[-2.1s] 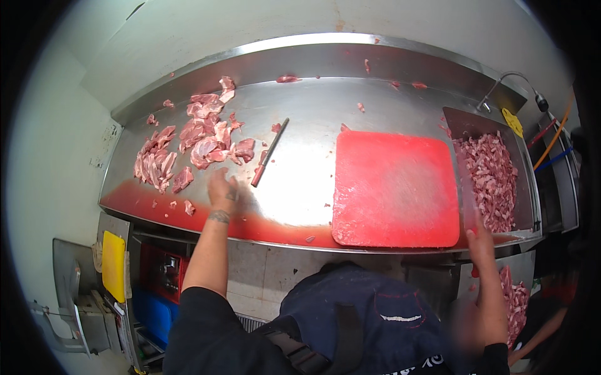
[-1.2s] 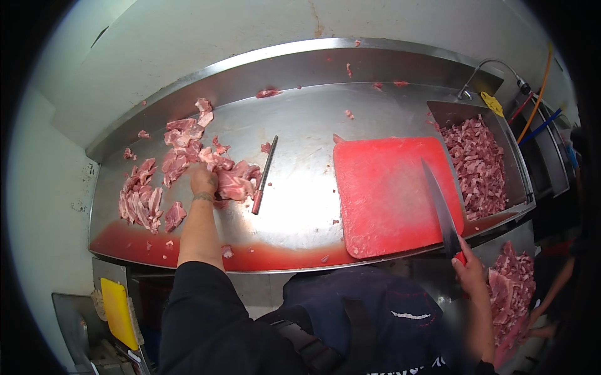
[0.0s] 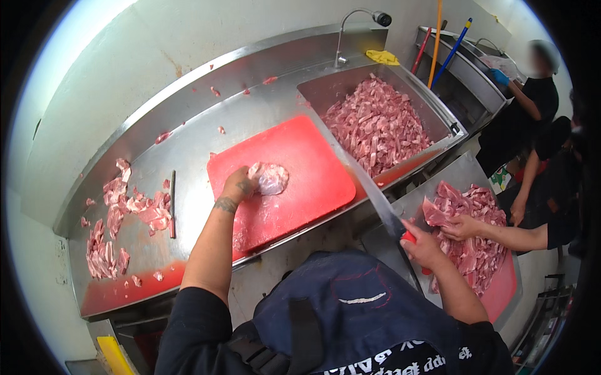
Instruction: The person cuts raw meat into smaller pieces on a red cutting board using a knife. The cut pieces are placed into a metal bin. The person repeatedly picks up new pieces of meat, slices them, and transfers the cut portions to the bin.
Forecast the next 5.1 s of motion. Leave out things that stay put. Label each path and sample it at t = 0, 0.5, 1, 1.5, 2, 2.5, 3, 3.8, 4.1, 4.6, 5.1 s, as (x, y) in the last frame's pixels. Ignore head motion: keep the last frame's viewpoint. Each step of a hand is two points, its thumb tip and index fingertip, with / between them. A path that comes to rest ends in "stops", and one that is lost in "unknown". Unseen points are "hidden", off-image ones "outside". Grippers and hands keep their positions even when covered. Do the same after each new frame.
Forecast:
large red-handled knife: (383, 204) (312, 188) (321, 192) (321, 193) (321, 192) (320, 193) (333, 193) (304, 195) (288, 183) (330, 228) (325, 186)
raw meat chunk with silvery membrane: (267, 178) (260, 178) (260, 174) (258, 176) (258, 176) (255, 176) (276, 151) (287, 168) (288, 167) (287, 170) (295, 170)
left hand: (254, 178)/(249, 176) (249, 182)/(249, 181) (248, 172)/(245, 171) (248, 174)/(245, 175) (244, 171)/(238, 171) (237, 167)/(228, 173) (272, 139)/(275, 147) (271, 181)/(269, 177) (271, 182)/(271, 178) (253, 171)/(250, 162) (292, 167)/(292, 160)
right hand: (401, 245)/(401, 222) (322, 213)/(322, 183) (332, 217)/(332, 191) (333, 217)/(334, 192) (333, 219)/(334, 193) (332, 219)/(333, 193) (342, 224)/(348, 199) (329, 225)/(323, 198) (307, 202)/(302, 179) (365, 259)/(362, 236) (358, 229)/(347, 200)

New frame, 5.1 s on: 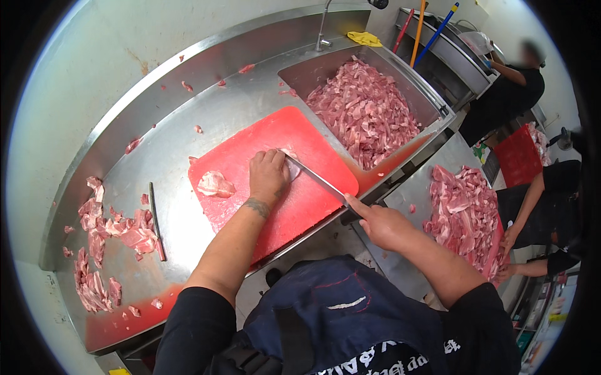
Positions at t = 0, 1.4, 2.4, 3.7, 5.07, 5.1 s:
large red-handled knife: (324, 183) (305, 169) (287, 164) (270, 174) (299, 184) (301, 185)
raw meat chunk with silvery membrane: (287, 167) (280, 172) (275, 176) (277, 186) hidden hidden
small fatty piece of raw meat: (216, 185) (216, 185) (216, 185) (216, 185) (271, 184) (272, 184)
left hand: (284, 164)/(283, 156) (276, 172)/(272, 164) (269, 177)/(265, 169) (272, 186)/(268, 177) stops
right hand: (364, 225)/(350, 195) (345, 196)/(326, 170) (331, 190)/(310, 166) (311, 202)/(292, 178) (344, 217)/(328, 191) (347, 218)/(330, 192)

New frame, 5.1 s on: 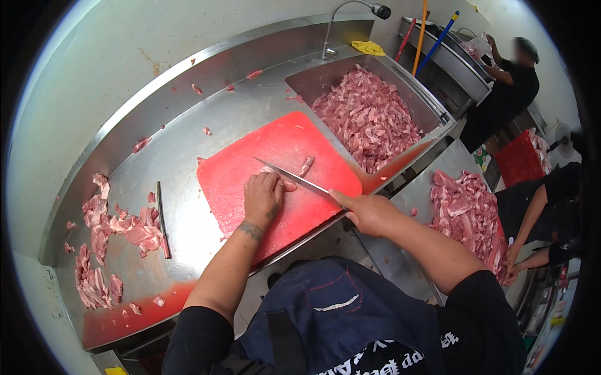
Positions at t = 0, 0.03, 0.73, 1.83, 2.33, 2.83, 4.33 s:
large red-handled knife: (305, 183) (307, 184) (270, 160) (297, 177) (264, 173) (280, 186) (313, 164)
left hand: (281, 184)/(278, 178) (281, 182)/(278, 177) (279, 184)/(275, 178) (275, 184)/(273, 179) (273, 190)/(270, 186) (269, 193)/(269, 187) (148, 243)/(142, 238)
right hand: (348, 215)/(332, 190) (351, 216)/(334, 190) (309, 187)/(293, 165) (348, 199)/(324, 180) (310, 191)/(290, 176) (333, 205)/(311, 188) (343, 184)/(330, 160)

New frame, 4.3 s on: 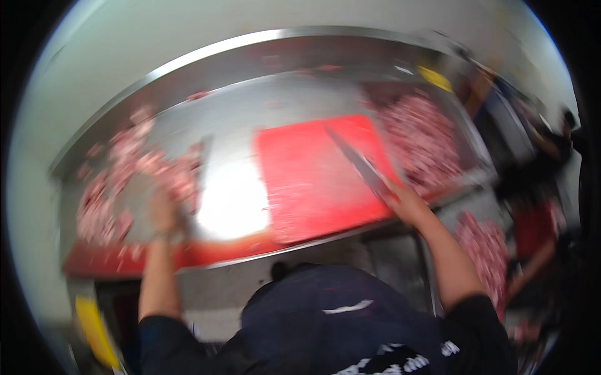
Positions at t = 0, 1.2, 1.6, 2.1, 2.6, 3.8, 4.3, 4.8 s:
large red-handled knife: (364, 171) (413, 200) (393, 205) (356, 183) (363, 187) (309, 148) (348, 184) (334, 175)
raw meat slab with pale fat: (180, 180) (206, 142) (320, 179) (317, 176) (324, 175) (321, 183) stops
left hand: (172, 196)/(168, 189) (192, 132)/(201, 130) (307, 177)/(305, 174) (334, 166)/(332, 161) (327, 167)/(324, 164) (321, 172)/(317, 172) (320, 174)/(315, 174) (316, 176)/(312, 172)
right hand: (386, 197)/(381, 172) (416, 233)/(421, 211) (405, 244)/(410, 214) (375, 217)/(367, 190) (392, 235)/(384, 207) (342, 181)/(326, 160) (391, 225)/(377, 198) (368, 207)/(355, 181)

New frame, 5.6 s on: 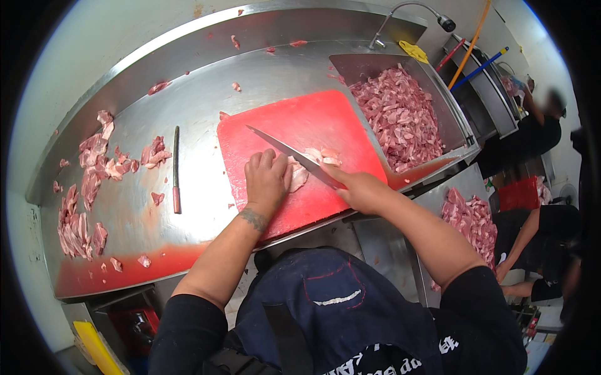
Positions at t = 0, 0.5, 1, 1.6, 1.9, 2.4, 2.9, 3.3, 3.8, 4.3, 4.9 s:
large red-handled knife: (300, 159) (313, 174) (298, 168) (250, 149) (293, 171) (253, 158) (297, 185) (241, 159) (289, 186) (231, 163) (280, 195)
left hand: (288, 165)/(284, 159) (286, 169)/(283, 163) (281, 176)/(278, 168) (281, 177)/(278, 169) (275, 182)/(273, 174) (278, 181)/(276, 171) (271, 184)/(267, 178) (275, 189)/(272, 178) (265, 193)/(262, 184) (266, 193)/(264, 185) (263, 196)/(260, 192)
right hand: (340, 193)/(324, 165) (359, 206)/(340, 178) (345, 199)/(326, 175) (298, 179)/(278, 158) (346, 203)/(324, 177) (299, 193)/(281, 166) (355, 217)/(332, 189) (286, 191)/(268, 165) (342, 219)/(320, 190) (276, 195)/(258, 169) (325, 223)/(302, 197)

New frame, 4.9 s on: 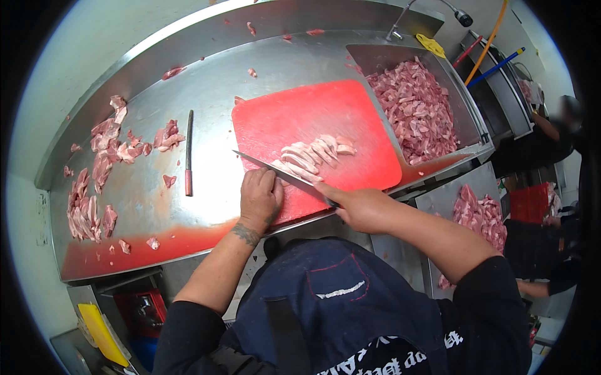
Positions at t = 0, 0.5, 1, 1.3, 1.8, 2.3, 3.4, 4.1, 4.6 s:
large red-handled knife: (293, 180) (287, 183) (395, 135) (370, 131) (406, 141) (416, 122) (405, 106) (416, 114) (411, 201)
red-handled honing steel: (189, 152) (189, 152) (189, 152) (193, 148) (385, 138) (331, 136) (309, 153) (269, 140) (212, 169)
left hand: (275, 181)/(273, 176) (251, 186)/(249, 180) (178, 206)/(168, 196) (195, 160)/(194, 158) (333, 175)/(334, 168) (304, 183)/(305, 175) (303, 197)/(305, 189) (262, 190)/(261, 183) (175, 154)/(169, 144)
right hand: (338, 211)/(315, 183) (334, 217)/(316, 186) (408, 170)/(409, 136) (399, 176)/(399, 169) (416, 168)/(417, 155) (415, 177)/(415, 169) (395, 151)/(400, 153) (417, 154)/(417, 152) (414, 222)/(421, 216)

